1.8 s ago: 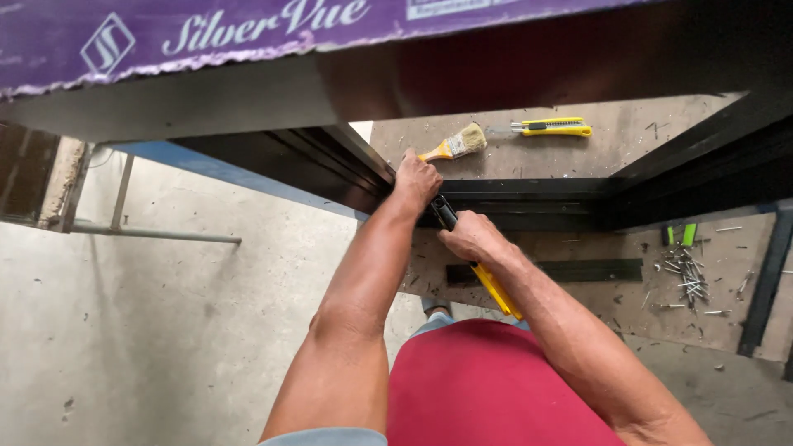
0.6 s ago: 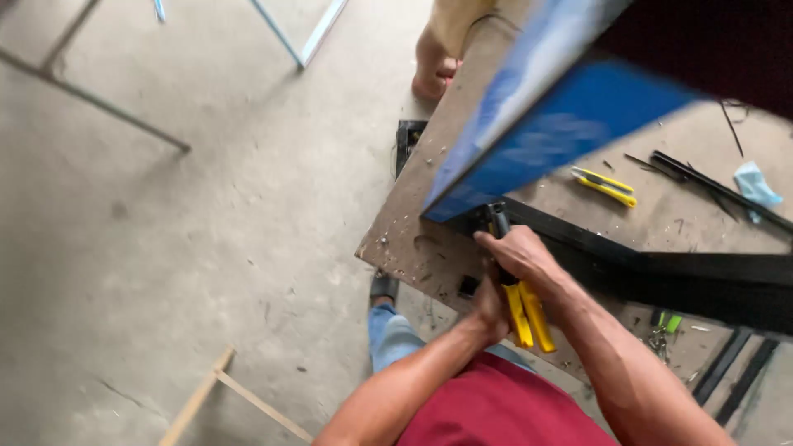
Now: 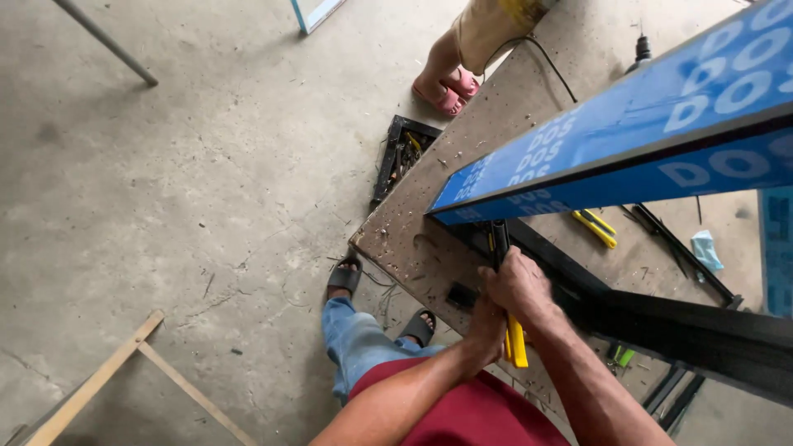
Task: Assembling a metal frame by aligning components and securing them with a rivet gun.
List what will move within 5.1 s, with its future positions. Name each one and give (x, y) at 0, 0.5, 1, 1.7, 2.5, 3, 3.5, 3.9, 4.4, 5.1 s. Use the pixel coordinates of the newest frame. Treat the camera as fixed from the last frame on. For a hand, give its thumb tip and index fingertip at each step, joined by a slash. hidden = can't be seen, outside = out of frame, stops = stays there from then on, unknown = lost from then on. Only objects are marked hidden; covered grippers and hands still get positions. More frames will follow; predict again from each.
rivet gun with yellow handles: (507, 291) (515, 285) (506, 289) (509, 290) (508, 288) (499, 293) (532, 312) (597, 442) outside outside
left hand: (502, 290)/(509, 296) (491, 272)/(510, 301) (496, 287)/(515, 300) (479, 273)/(520, 287) (536, 304)/(521, 295) (518, 326)/(508, 312) (524, 365)/(520, 334) (553, 425)/(557, 411) (576, 393)/(582, 378) (605, 410)/(604, 411)
right hand: (485, 271)/(507, 269) (491, 255)/(518, 282) (480, 253)/(496, 275) (480, 258)/(501, 278) (485, 248)/(501, 272) (475, 258)/(488, 274) (522, 281)/(527, 277) (602, 416)/(598, 426) outside outside

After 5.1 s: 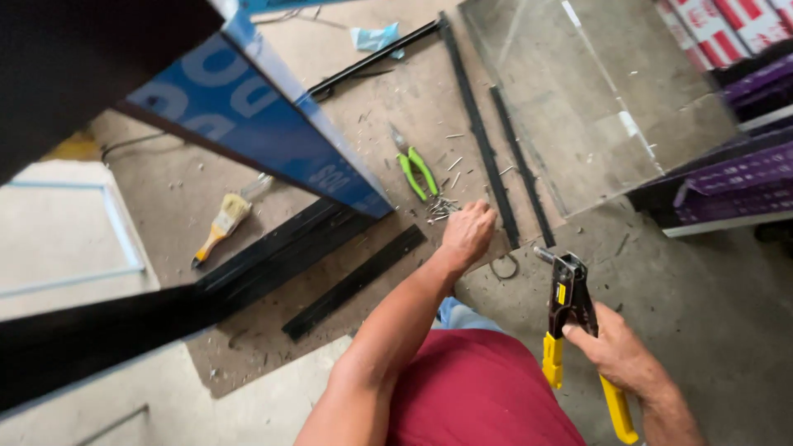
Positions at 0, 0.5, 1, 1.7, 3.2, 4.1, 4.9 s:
rivet gun with yellow handles: (576, 337) (514, 281) (480, 267) (458, 286) hidden (263, 394) outside
small silver rivet: hidden (421, 228) (387, 235) (363, 251) (121, 357) (123, 378) (191, 338)
left hand: (486, 225)/(488, 226) (405, 227)/(410, 227) (370, 238)/(375, 234) (345, 254)/(355, 252) (106, 358)/(125, 358) (115, 384)/(122, 373) (196, 321)/(194, 339)
right hand: (569, 327)/(570, 328) (507, 292)/(480, 263) (475, 280)/(447, 268) (456, 301)/(425, 266) unknown

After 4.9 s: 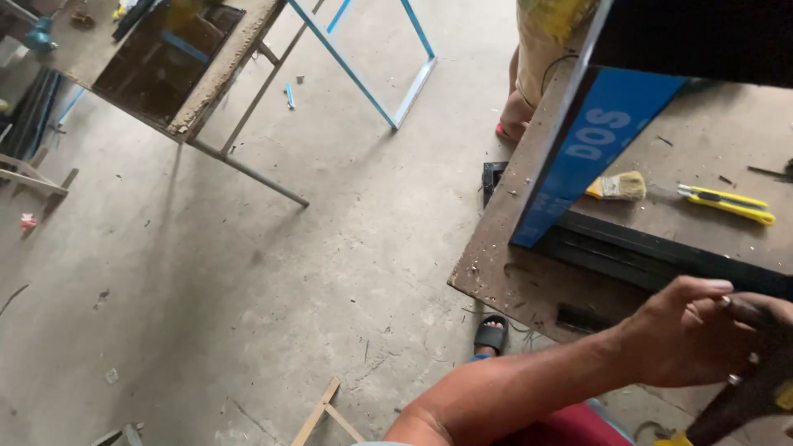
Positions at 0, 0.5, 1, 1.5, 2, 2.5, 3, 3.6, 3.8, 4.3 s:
rivet gun with yellow handles: (750, 390) outside outside outside (788, 416) (769, 385) (748, 375) (759, 380) (757, 379) (728, 371)
small silver rivet: (719, 299) (780, 300) (790, 346) outside (785, 318) (756, 296) (730, 289) hidden hidden hidden
left hand: (718, 286)/(785, 320) (709, 289)/(738, 297) (754, 306)/(766, 287) (761, 311)/(767, 298) (760, 304)/(765, 294) (698, 311)/(738, 280) (699, 302)/(735, 281) (693, 297)/(696, 297) (678, 305)/(697, 306) (711, 344)/(704, 366)
right hand: (752, 416)/(652, 354) outside/(762, 391) outside outside (760, 380)/(754, 391) (753, 350)/(745, 359) (729, 340)/(726, 349) (721, 326)/(725, 354) (716, 330)/(727, 358) (703, 324)/(712, 351)

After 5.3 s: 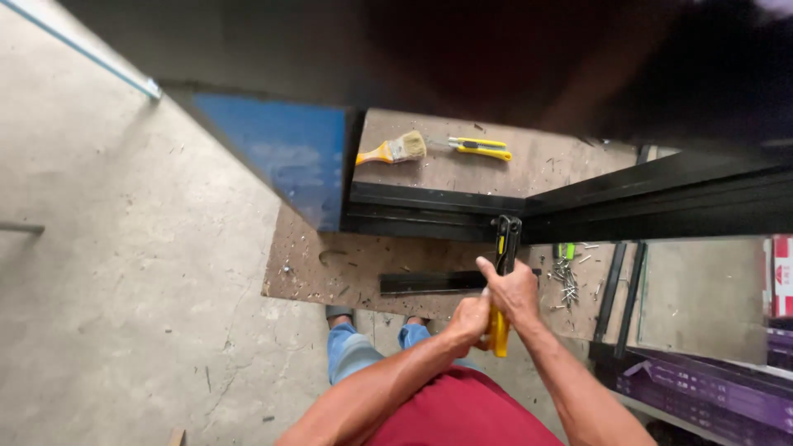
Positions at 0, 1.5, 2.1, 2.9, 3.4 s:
rivet gun with yellow handles: (502, 285) (514, 288) (506, 285) (510, 287) (551, 328)
left hand: (491, 290)/(498, 313) (539, 333)/(527, 327) (530, 334)/(512, 322) (538, 339)/(510, 337) (494, 340)/(479, 314)
right hand: (480, 261)/(496, 276) (489, 257)/(497, 272) (479, 261)/(494, 279) (484, 266)/(493, 272) (529, 321)/(542, 310)

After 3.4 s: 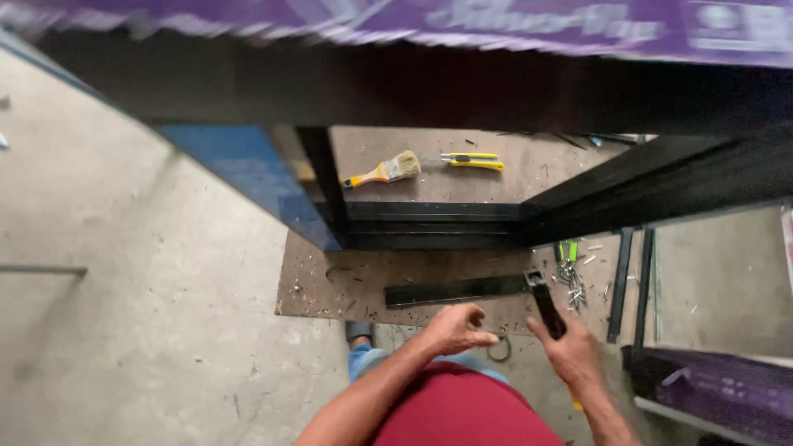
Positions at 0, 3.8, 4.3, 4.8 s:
rivet gun with yellow handles: (553, 325) (623, 286) stops
short black metal strip: (458, 291) (458, 291) (457, 292) (424, 274)
left hand: (498, 340)/(485, 317) (444, 274)/(427, 262) (446, 298)/(449, 281) (430, 273)/(429, 266)
right hand: (533, 320)/(547, 310) (592, 184)/(573, 168) (578, 275)/(590, 262) (516, 280)/(511, 277)

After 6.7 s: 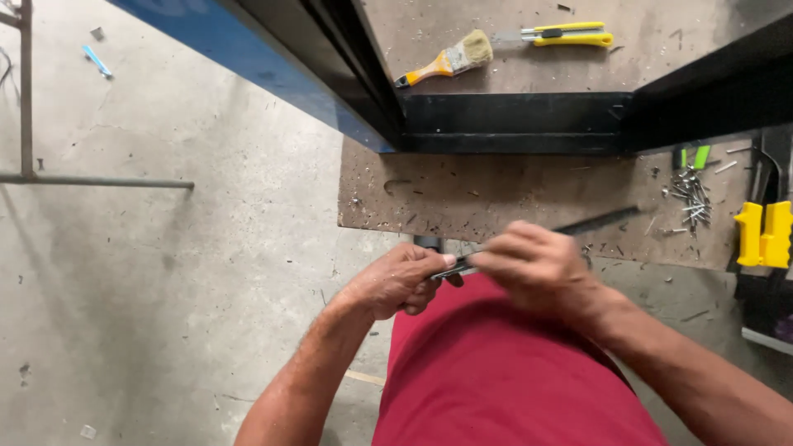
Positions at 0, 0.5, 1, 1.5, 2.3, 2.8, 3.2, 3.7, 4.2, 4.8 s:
short black metal strip: (539, 240) (548, 250) (507, 266) (585, 324) (610, 316) (602, 331) (579, 304) (496, 287) (455, 270) (458, 265)
left hand: (454, 259)/(445, 280) (461, 262)/(449, 283) (392, 212)/(407, 223) (437, 253)/(441, 275) (486, 260)/(502, 257) (470, 248)/(477, 265) (501, 265)/(501, 271) (380, 223)/(399, 237) (359, 236)/(366, 244) (394, 263)/(431, 268)
right hand: (483, 263)/(477, 267) (451, 282)/(453, 287) (508, 266)/(514, 263) (554, 306)/(556, 295) (599, 302)/(595, 300) (583, 309)/(578, 301) (574, 292)/(568, 288) (513, 283)/(511, 268) (475, 267)/(480, 238) (486, 279)/(488, 247)

